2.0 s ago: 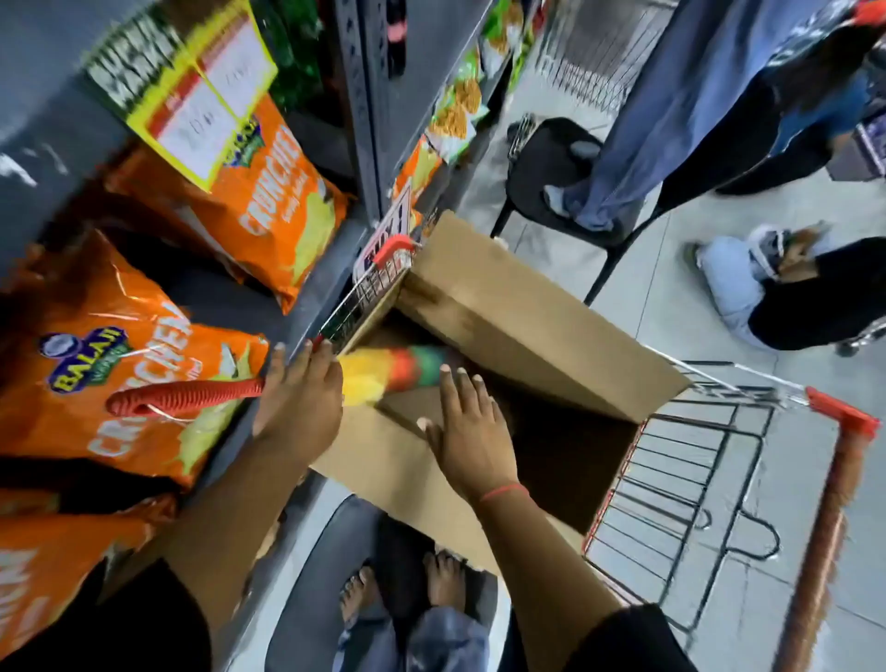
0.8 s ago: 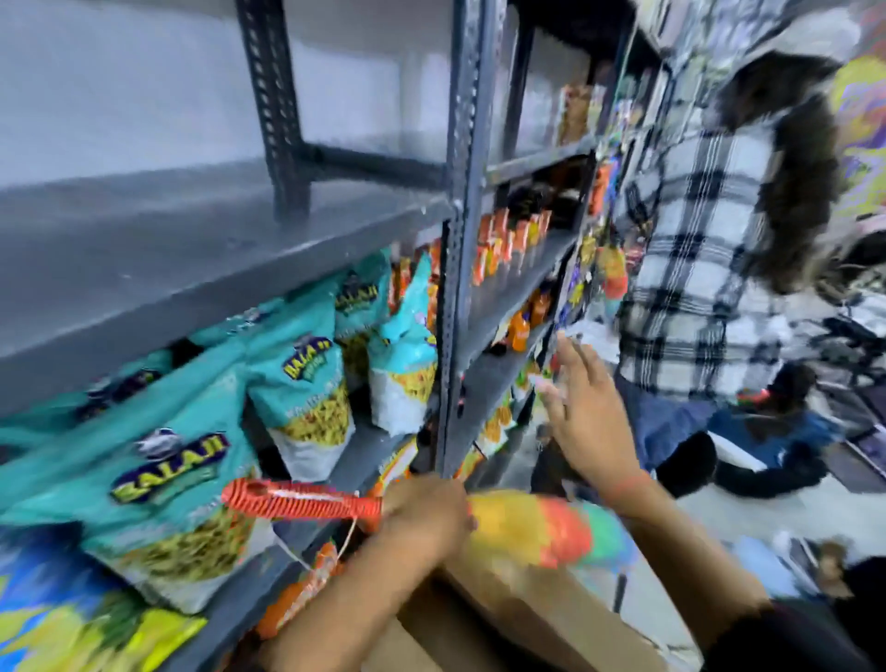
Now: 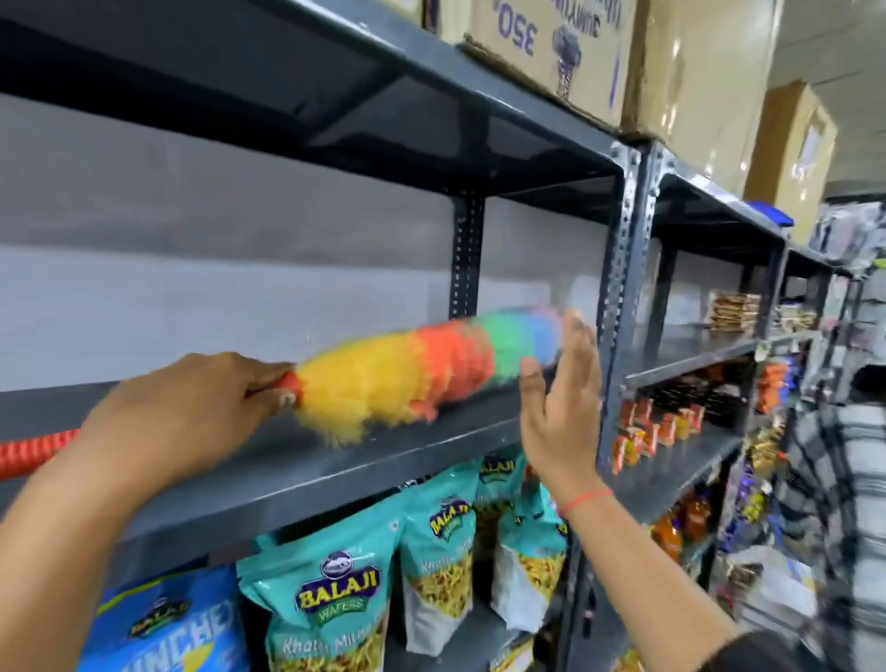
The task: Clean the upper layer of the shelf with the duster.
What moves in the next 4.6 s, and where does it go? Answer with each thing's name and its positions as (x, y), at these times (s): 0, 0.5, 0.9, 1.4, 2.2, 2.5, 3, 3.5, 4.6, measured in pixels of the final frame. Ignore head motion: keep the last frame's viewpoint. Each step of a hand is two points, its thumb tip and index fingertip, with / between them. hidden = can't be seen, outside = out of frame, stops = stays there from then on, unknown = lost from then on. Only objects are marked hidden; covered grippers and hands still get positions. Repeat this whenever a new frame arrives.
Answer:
rainbow duster with red handle: (298, 388) (298, 388) (302, 375) (283, 404) (192, 415) (122, 417) outside outside outside
left hand: (298, 391)/(315, 379) (290, 385)/(299, 379) (302, 371)/(302, 369) (277, 395)/(277, 400) (180, 415)/(199, 413) (112, 411)/(126, 414) outside outside outside
right hand: (531, 351)/(567, 309) (383, 403)/(416, 354) (383, 403)/(416, 355) (384, 404)/(410, 354) (382, 403)/(415, 358) (381, 406)/(413, 360) (373, 400)/(412, 359) (147, 471)/(200, 376) outside

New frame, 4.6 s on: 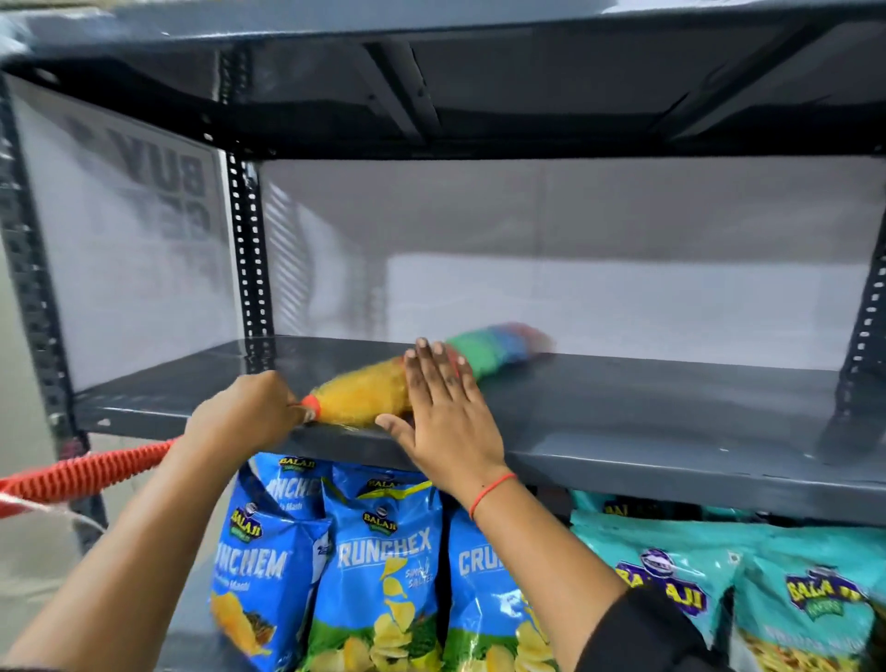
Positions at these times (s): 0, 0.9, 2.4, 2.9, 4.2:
rainbow duster with red handle: (312, 407) (197, 420) (112, 400) (96, 422) (444, 379)
left hand: (303, 411)/(280, 430) (186, 412)/(154, 436) (123, 390)/(80, 440) (106, 409)/(47, 473) (439, 381)/(392, 392)
right hand: (379, 410)/(415, 340) (310, 421)/(337, 347) (310, 420)/(330, 351) (308, 421)/(328, 349) (521, 377)/(556, 323)

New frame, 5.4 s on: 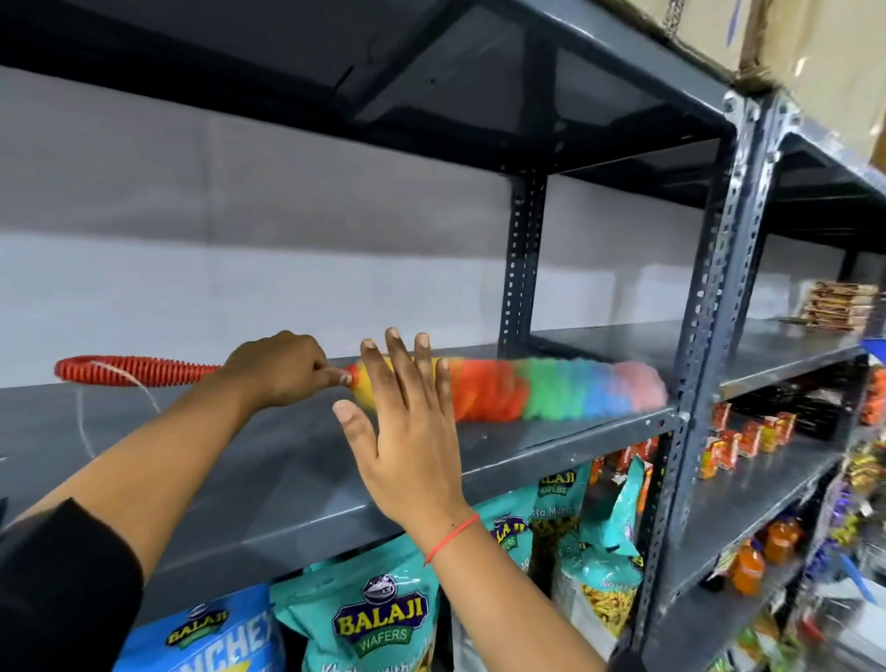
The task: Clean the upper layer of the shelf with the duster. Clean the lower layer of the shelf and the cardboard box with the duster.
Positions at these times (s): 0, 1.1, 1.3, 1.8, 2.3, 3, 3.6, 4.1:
rainbow duster with red handle: (353, 378) (361, 375) (376, 386) (260, 414) (133, 461) outside outside outside
left hand: (351, 364)/(303, 388) (354, 371)/(333, 389) (369, 379)/(345, 399) (263, 408)/(194, 439) (115, 453)/(16, 513) outside outside outside
right hand: (341, 393)/(368, 338) (352, 384)/(382, 331) (352, 385)/(386, 332) (369, 401)/(404, 336) (367, 426)/(404, 365) outside outside outside

